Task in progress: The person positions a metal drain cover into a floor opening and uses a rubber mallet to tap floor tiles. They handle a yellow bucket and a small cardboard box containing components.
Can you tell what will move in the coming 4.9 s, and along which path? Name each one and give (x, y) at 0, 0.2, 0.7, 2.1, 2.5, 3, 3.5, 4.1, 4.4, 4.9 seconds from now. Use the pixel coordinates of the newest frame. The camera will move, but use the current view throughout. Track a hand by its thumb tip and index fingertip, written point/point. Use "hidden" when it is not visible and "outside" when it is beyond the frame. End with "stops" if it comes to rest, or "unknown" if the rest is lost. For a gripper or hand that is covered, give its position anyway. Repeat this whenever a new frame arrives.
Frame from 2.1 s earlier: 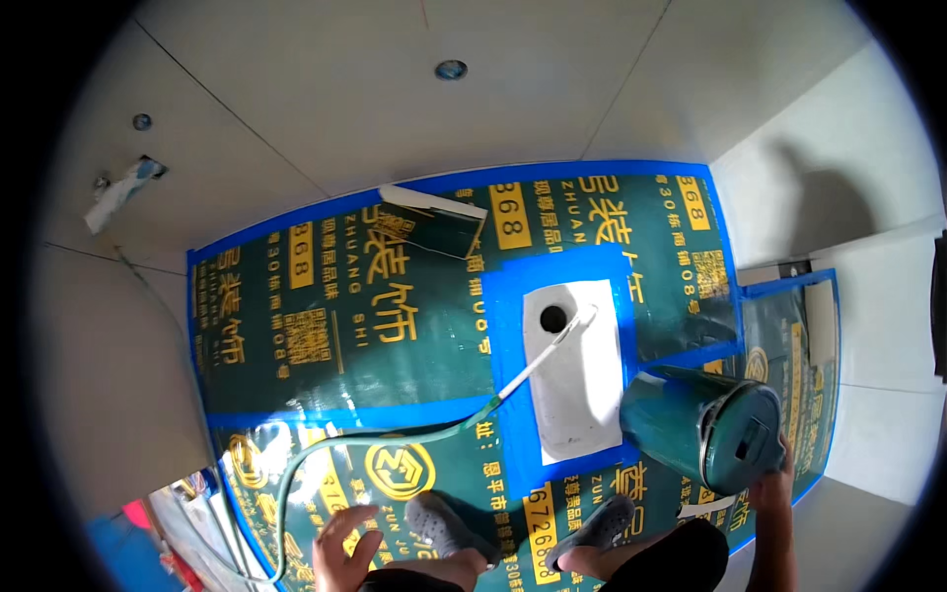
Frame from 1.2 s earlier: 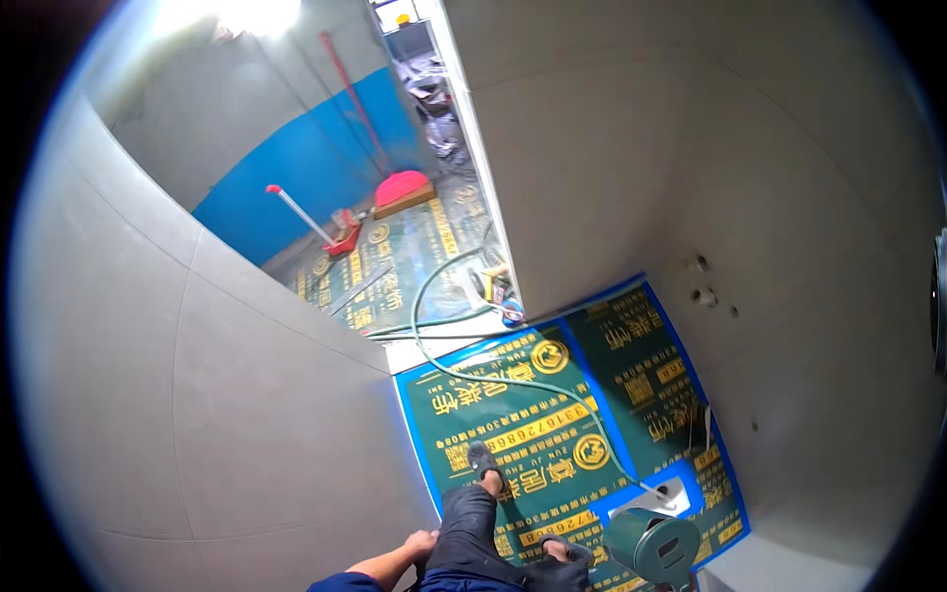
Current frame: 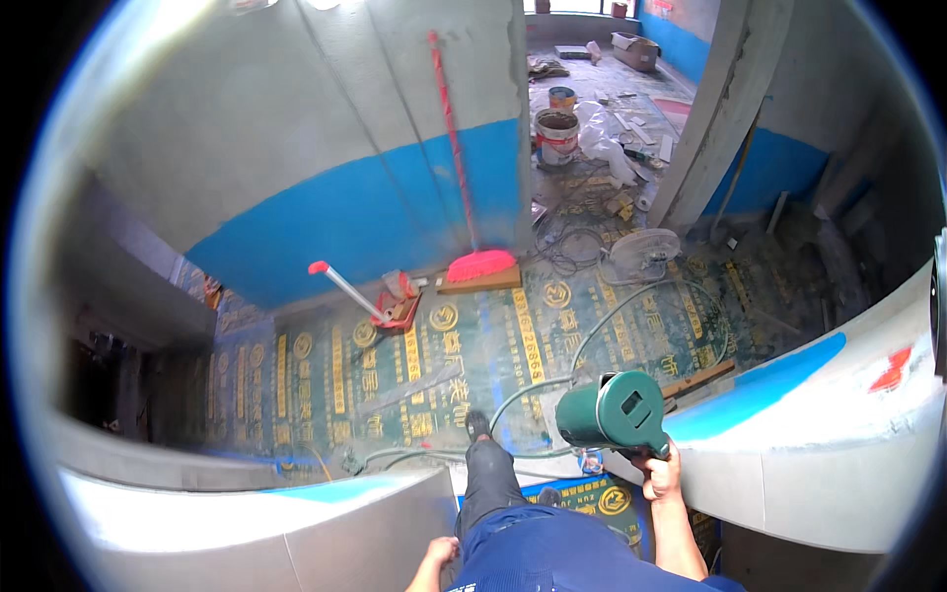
green electric kettle: (613, 413) (627, 356) (666, 273) (661, 143) (655, 158) (655, 184) (652, 192) stops
left hand: (457, 540)/(459, 545) (454, 488)/(458, 492) (428, 251)/(427, 255) (584, 145)/(583, 147) (618, 182)/(619, 183) (635, 202)/(640, 203) (627, 190)/(627, 190) (618, 194)/(618, 195) stops
right hand: (640, 464)/(648, 437) (646, 408)/(656, 385) (663, 311)/(674, 308) (653, 151)/(664, 156) (650, 168)/(660, 170) (651, 194)/(657, 195) (649, 202)/(656, 203) (646, 210)/(654, 212) (646, 209)/(653, 209) (652, 202)/(658, 204)

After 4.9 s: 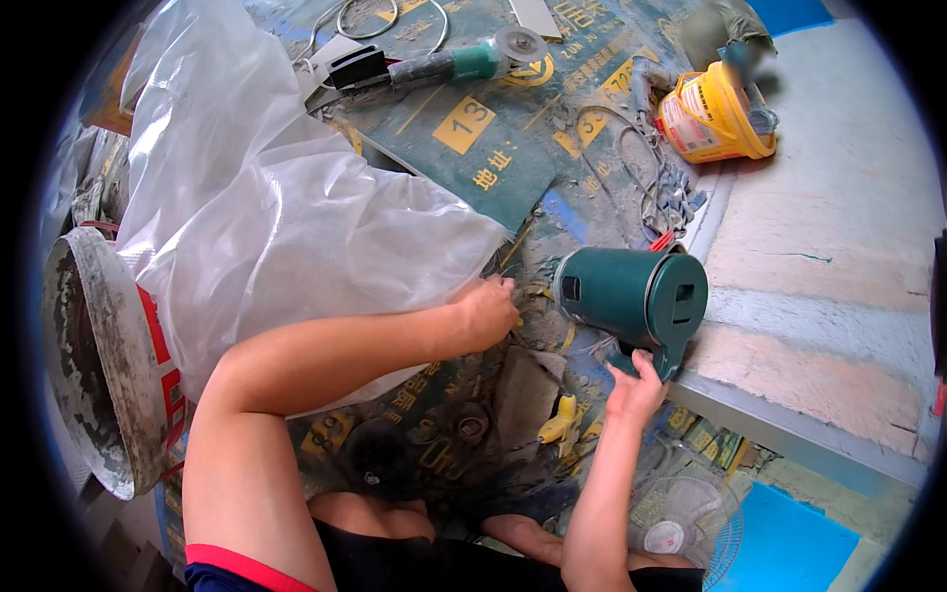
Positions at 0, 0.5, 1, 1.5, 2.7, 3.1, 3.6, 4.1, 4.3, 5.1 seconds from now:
left hand: (486, 328)/(485, 316) (518, 383)/(518, 369) (519, 422)/(522, 393) (511, 471)/(517, 458) (364, 480)/(366, 435) outside/(552, 574) (577, 516)/(561, 497) (585, 562)/(576, 548) outside unknown
right hand: (641, 355)/(656, 347) (658, 351)/(656, 340) (694, 352)/(662, 348) (646, 360)/(666, 342) (688, 535)/(695, 526) (692, 498)/(700, 490) (675, 512)/(679, 503) (694, 588)/(700, 572) outside unknown

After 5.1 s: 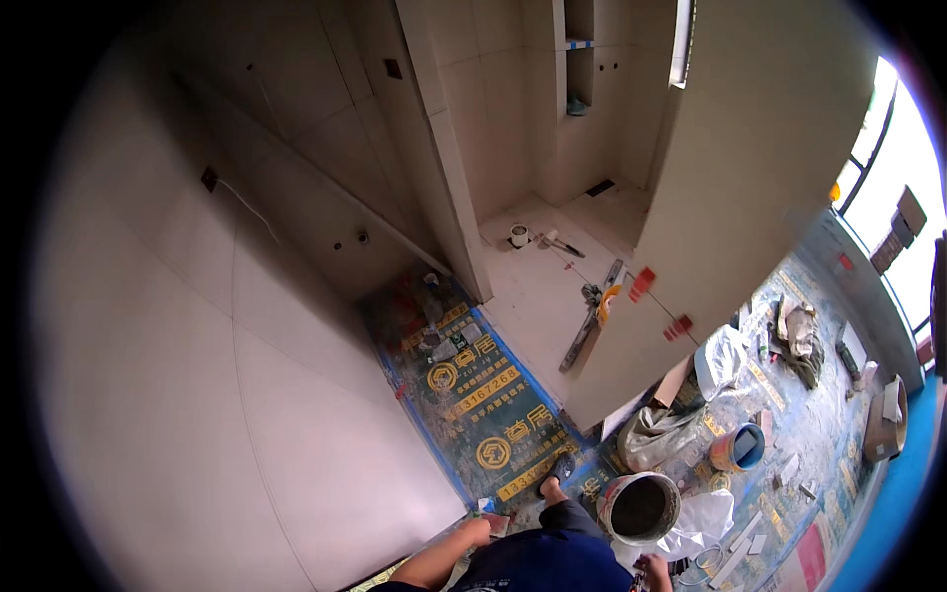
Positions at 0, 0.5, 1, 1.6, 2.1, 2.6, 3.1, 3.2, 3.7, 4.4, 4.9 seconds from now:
left hand: (479, 542)/(476, 538) (473, 438)/(471, 434) (447, 348)/(446, 352) (478, 320)/(476, 324) (461, 313)/(458, 317) (466, 316)/(463, 320) (462, 317)/(459, 322) (462, 316)/(458, 320) (460, 315)/(457, 319) (459, 313)/(456, 318) (444, 328)/(440, 335)
right hand: (634, 552)/(632, 551) (638, 440)/(635, 446) (563, 452)/(559, 456) (551, 341)/(551, 345) (511, 126)/(499, 110) (504, 104)/(485, 85) (500, 109)/(481, 94) (498, 110)/(480, 95) (491, 109)/(478, 95) (493, 111)/(484, 95) (509, 170)/(525, 169)

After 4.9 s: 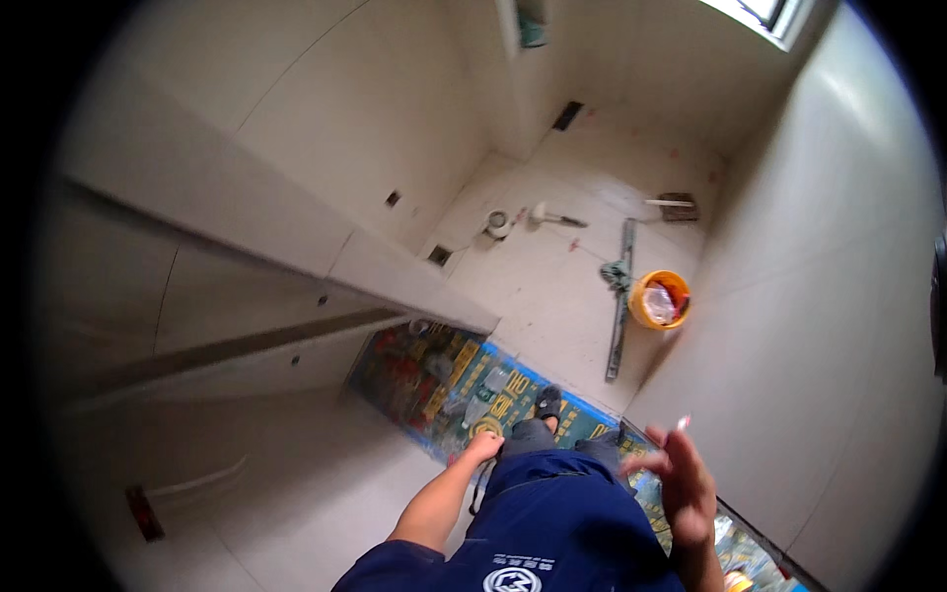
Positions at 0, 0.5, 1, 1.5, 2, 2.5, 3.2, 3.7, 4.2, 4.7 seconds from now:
round brass drain insert: hidden hidden hidden (461, 389) (461, 389) (461, 389) (461, 389) (487, 372) (528, 347) (529, 231)
lit cigarette: (682, 425) hidden hidden hidden hidden hidden hidden (566, 237) (597, 250) (537, 193)
left hand: (517, 438)/(511, 440) (534, 478)/(535, 479) (550, 494)/(547, 493) (568, 498)/(565, 496) (581, 506)/(578, 509) (552, 493)/(553, 493) (462, 390)/(460, 393) (455, 386)/(452, 388) (532, 344)/(530, 343) (531, 237)/(527, 227)
right hand: (675, 534)/(683, 435) (644, 451)/(650, 440) (634, 434)/(639, 429) (666, 429)/(668, 429) (640, 432)/(644, 431) (641, 420)/(645, 420) (583, 273)/(584, 251) (573, 262)/(565, 241) (600, 281)/(589, 252) (534, 214)/(535, 196)

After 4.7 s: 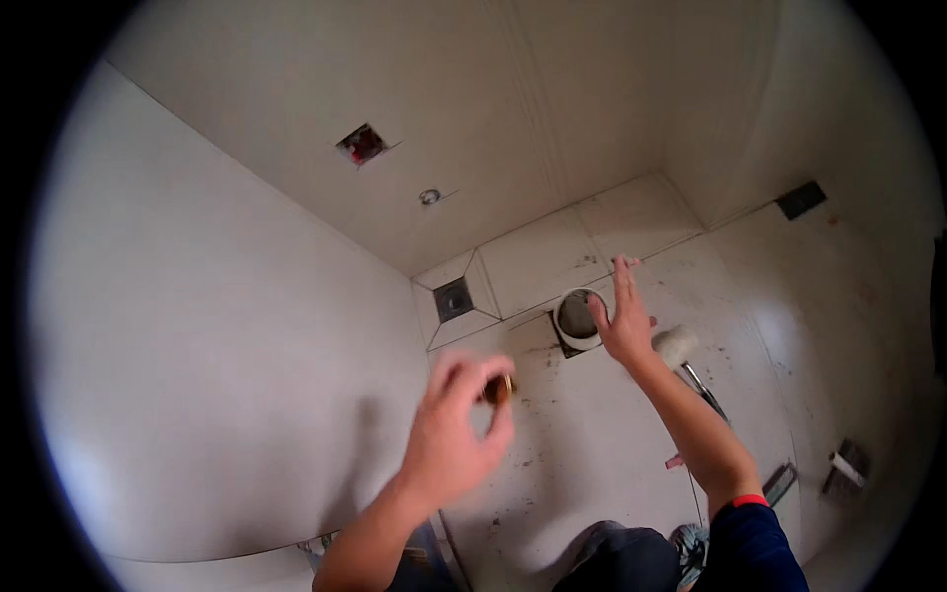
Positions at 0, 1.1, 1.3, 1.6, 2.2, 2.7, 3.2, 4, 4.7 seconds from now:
round brass drain insert: (497, 389) (443, 311) (452, 309) (453, 307) (451, 307) (445, 303) (441, 308) (447, 298) (447, 298)
lit cigarette: (630, 262) (585, 265) (586, 267) (583, 266) (583, 267) (575, 273) (569, 268) (632, 302) hidden
left hand: (492, 409)/(496, 376) (451, 320)/(442, 311) (458, 319)/(448, 305) (459, 317)/(450, 301) (456, 340)/(455, 314) (450, 331)/(447, 310) (447, 335)/(445, 312) (415, 364)/(428, 354) (621, 379)/(619, 321)
right hand: (593, 309)/(622, 267) (553, 309)/(579, 265) (554, 310)/(578, 264) (553, 310)/(577, 263) (550, 310)/(576, 265) (546, 310)/(572, 272) (540, 306)/(565, 268) (590, 348)/(636, 301) unknown

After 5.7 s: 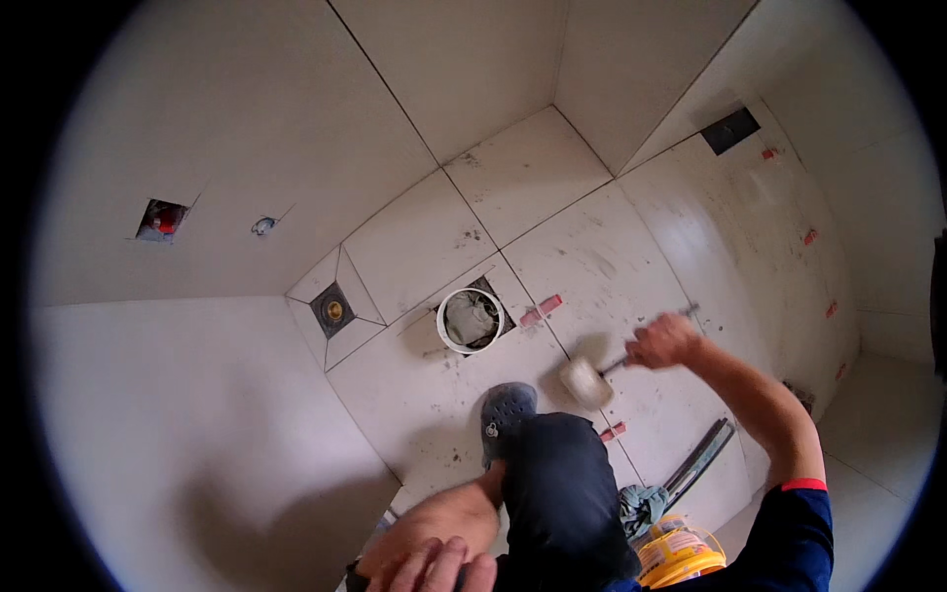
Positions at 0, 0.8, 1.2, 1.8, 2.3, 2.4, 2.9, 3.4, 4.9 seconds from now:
white rubber mallet: (607, 370) (624, 345) (596, 345) (630, 369) (623, 449) (644, 514) (628, 474) (621, 487) (621, 487)
yellow bucket with plastic bag and red tool: (679, 555) (679, 555) (679, 555) (679, 555) (679, 555) (679, 555) (679, 555) (680, 571) (647, 285)
left hand: outside/(478, 562) outside/(502, 580) outside/(524, 579) outside/(520, 580) outside/(499, 548) outside/(485, 540) (543, 586)/(508, 529) (602, 537)/(607, 475) (633, 282)/(635, 252)
right hand: (629, 363)/(642, 349) (650, 349)/(668, 343) (612, 339)/(627, 323) (654, 378)/(668, 375) (629, 477)/(629, 485) (640, 534)/(641, 539) (612, 509)/(621, 507) outside/(631, 582) (613, 507)/(636, 512)

